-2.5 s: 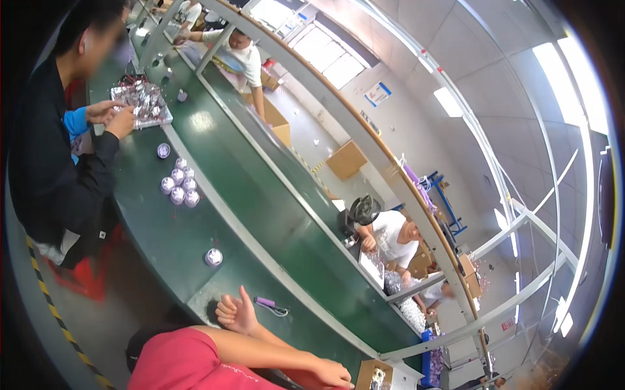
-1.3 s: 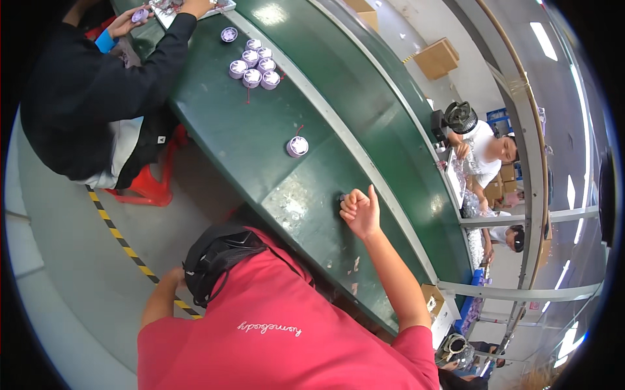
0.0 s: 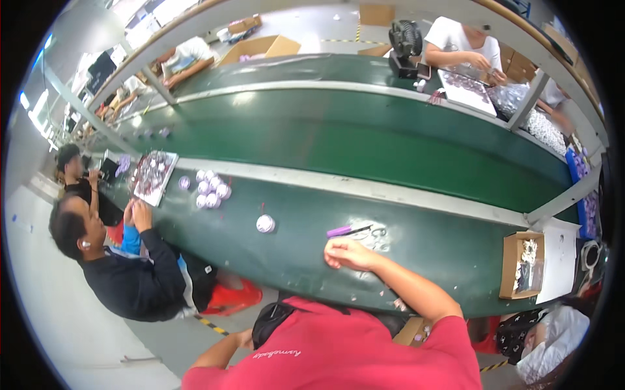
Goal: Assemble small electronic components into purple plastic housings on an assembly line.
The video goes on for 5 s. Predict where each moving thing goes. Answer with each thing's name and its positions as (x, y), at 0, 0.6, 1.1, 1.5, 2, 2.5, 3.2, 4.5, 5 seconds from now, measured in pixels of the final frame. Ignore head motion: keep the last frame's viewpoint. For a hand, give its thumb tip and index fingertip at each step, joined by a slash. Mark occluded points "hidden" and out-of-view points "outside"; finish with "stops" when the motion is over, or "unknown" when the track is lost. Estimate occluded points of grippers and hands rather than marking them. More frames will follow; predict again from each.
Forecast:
purple fan housing: (266, 224) (266, 224) (270, 213) (352, 159) (364, 166) (373, 175) (366, 166) stops
left hand: (264, 327)/(271, 338) (263, 260)/(257, 263) (280, 210)/(272, 203) (344, 143)/(357, 153) (360, 151)/(370, 158) (369, 162)/(377, 164) (361, 158)/(370, 157) (366, 163)/(372, 156) (371, 172)/(373, 159)
right hand: (328, 252)/(328, 258) (322, 262)/(324, 264) (324, 253)/(325, 257) (387, 150)/(379, 156) (382, 162)/(378, 161) (388, 162)/(386, 160) (376, 167)/(378, 167) (372, 172)/(372, 174) (377, 164)/(376, 169)

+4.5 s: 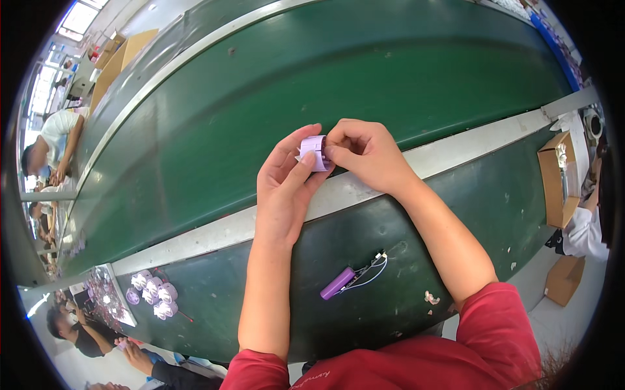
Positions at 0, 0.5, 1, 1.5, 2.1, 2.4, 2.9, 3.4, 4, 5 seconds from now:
purple fan housing: (313, 153) (322, 155) (320, 153) (319, 152) (325, 150) (326, 152) (319, 151) (294, 179) (297, 188) (304, 165)
left hand: (312, 152)/(314, 126) (328, 159)/(319, 131) (311, 153)/(316, 130) (303, 151)/(311, 130) (327, 163)/(316, 128) (322, 158)/(316, 127) (318, 148)/(319, 129) (315, 130)/(318, 137) (286, 128)/(290, 135) (315, 140)/(304, 130)
right hand: (329, 150)/(331, 153) (331, 136)/(334, 144) (324, 140)/(325, 148) (326, 136)/(331, 144) (330, 143)/(337, 149) (326, 137)/(330, 145) (333, 135)/(330, 135) (338, 153)/(327, 121) (341, 159)/(327, 129) (322, 161)/(318, 112)

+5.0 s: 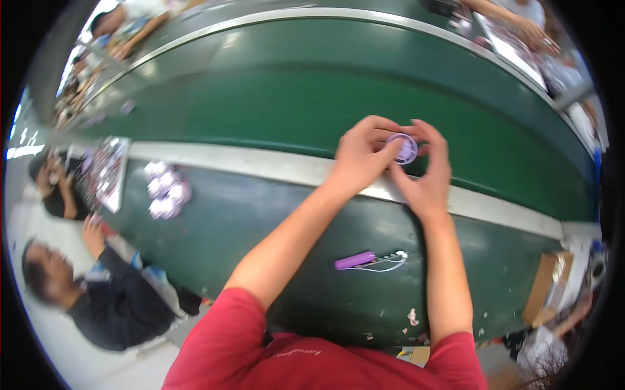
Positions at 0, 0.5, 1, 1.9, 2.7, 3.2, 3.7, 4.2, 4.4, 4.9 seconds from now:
purple fan housing: (401, 148) (209, 173) (137, 189) stops
purple fan housing: (164, 168) (164, 168) (164, 168) (276, 194) (330, 101) (343, 106) (349, 114) stops
purple fan housing: (154, 169) (154, 169) (154, 169) (256, 180) (304, 199) stops
purple fan housing: (171, 180) (171, 180) (171, 180) (288, 218) (327, 240) stops
purple fan housing: (181, 193) (181, 193) (181, 193) (308, 235) (352, 249) stops
purple fan housing: (171, 207) (171, 207) (171, 207) (273, 261) (301, 287) stops
left hand: (399, 140)/(392, 128) (137, 163)/(135, 168) (137, 178)/(128, 185) (291, 188)/(275, 174) (339, 117)/(340, 94) (347, 122)/(347, 97) (350, 126)/(355, 106) (347, 117)/(354, 107) (351, 120)/(356, 108) (352, 120)/(355, 111)
right hand: (394, 159)/(416, 121) (409, 139)/(419, 118) (412, 139)/(417, 123) (407, 133)/(409, 124) (347, 128)/(346, 117) (359, 127)/(355, 117) (360, 126)/(360, 119) (364, 125)/(366, 118) stops

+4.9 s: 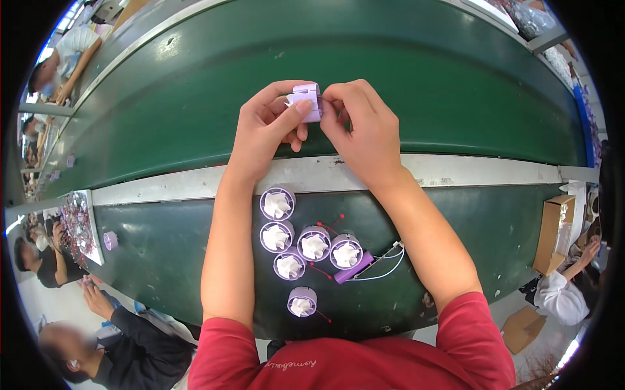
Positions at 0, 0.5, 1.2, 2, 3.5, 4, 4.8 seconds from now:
purple fan housing: (306, 102) (309, 102) (323, 101) (238, 113) stops
purple fan housing: (277, 204) (277, 204) (277, 204) (277, 204) hidden hidden (296, 89)
left hand: (309, 103)/(311, 90) (295, 89)/(310, 78) (270, 100)/(259, 101) (278, 219)/(276, 191) (368, 226)/(367, 188) (380, 239)/(381, 206) (281, 90)/(294, 71)
right hand: (327, 105)/(332, 99) (312, 116)/(317, 96) (313, 121)/(315, 81) (318, 99)/(324, 73) (332, 89)/(332, 81) (339, 83)/(336, 78) (338, 83)/(330, 77)

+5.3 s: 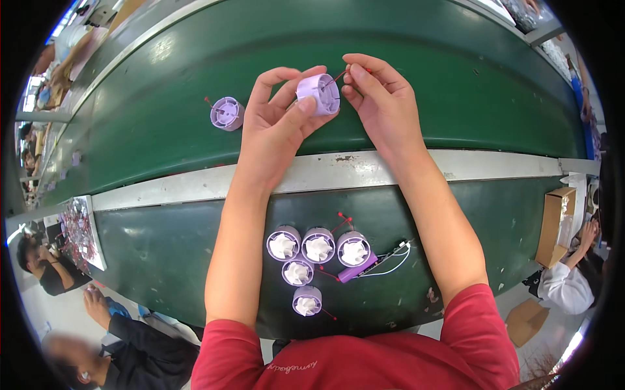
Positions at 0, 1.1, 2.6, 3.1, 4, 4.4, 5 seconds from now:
purple fan housing: (318, 95) (318, 87) (325, 90) (328, 92) (328, 95) (329, 88) (327, 90)
left hand: (312, 96)/(306, 71) (316, 102)/(303, 73) (316, 108)/(307, 76) (316, 112)/(306, 79) (328, 115)/(316, 74) (317, 105)/(305, 80) (266, 81)/(260, 75)
right hand: (356, 68)/(348, 59) (336, 76)/(335, 55) (329, 79)/(327, 75) (330, 84)/(335, 74) (332, 79)/(346, 63) (316, 92)/(333, 65) (314, 105)/(332, 59)

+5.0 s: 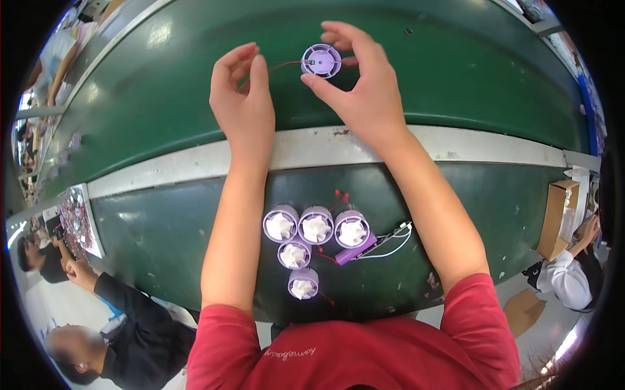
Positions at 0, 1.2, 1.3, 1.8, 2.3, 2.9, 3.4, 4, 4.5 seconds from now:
purple fan housing: (321, 61) (272, 67) (272, 68) (215, 81) stops
purple fan housing: (280, 224) (280, 224) (280, 224) (290, 204) (329, 69) (336, 74) (324, 70) (326, 73) (329, 76)
left hand: (259, 56)/(253, 50) (216, 63)/(217, 60) (217, 63)/(218, 59) (247, 53)/(273, 59) (320, 82)/(327, 34) (356, 97)/(327, 51) (347, 88)/(316, 50) (340, 86)/(327, 53) (337, 92)/(333, 56)
right hand: (309, 79)/(328, 31) (287, 248)/(282, 205) (284, 244)/(282, 208) (297, 216)/(299, 170) (359, 38)/(329, 59) (353, 41)/(347, 37) (342, 58)/(345, 56) (348, 74)/(352, 70) (347, 77)/(354, 76)

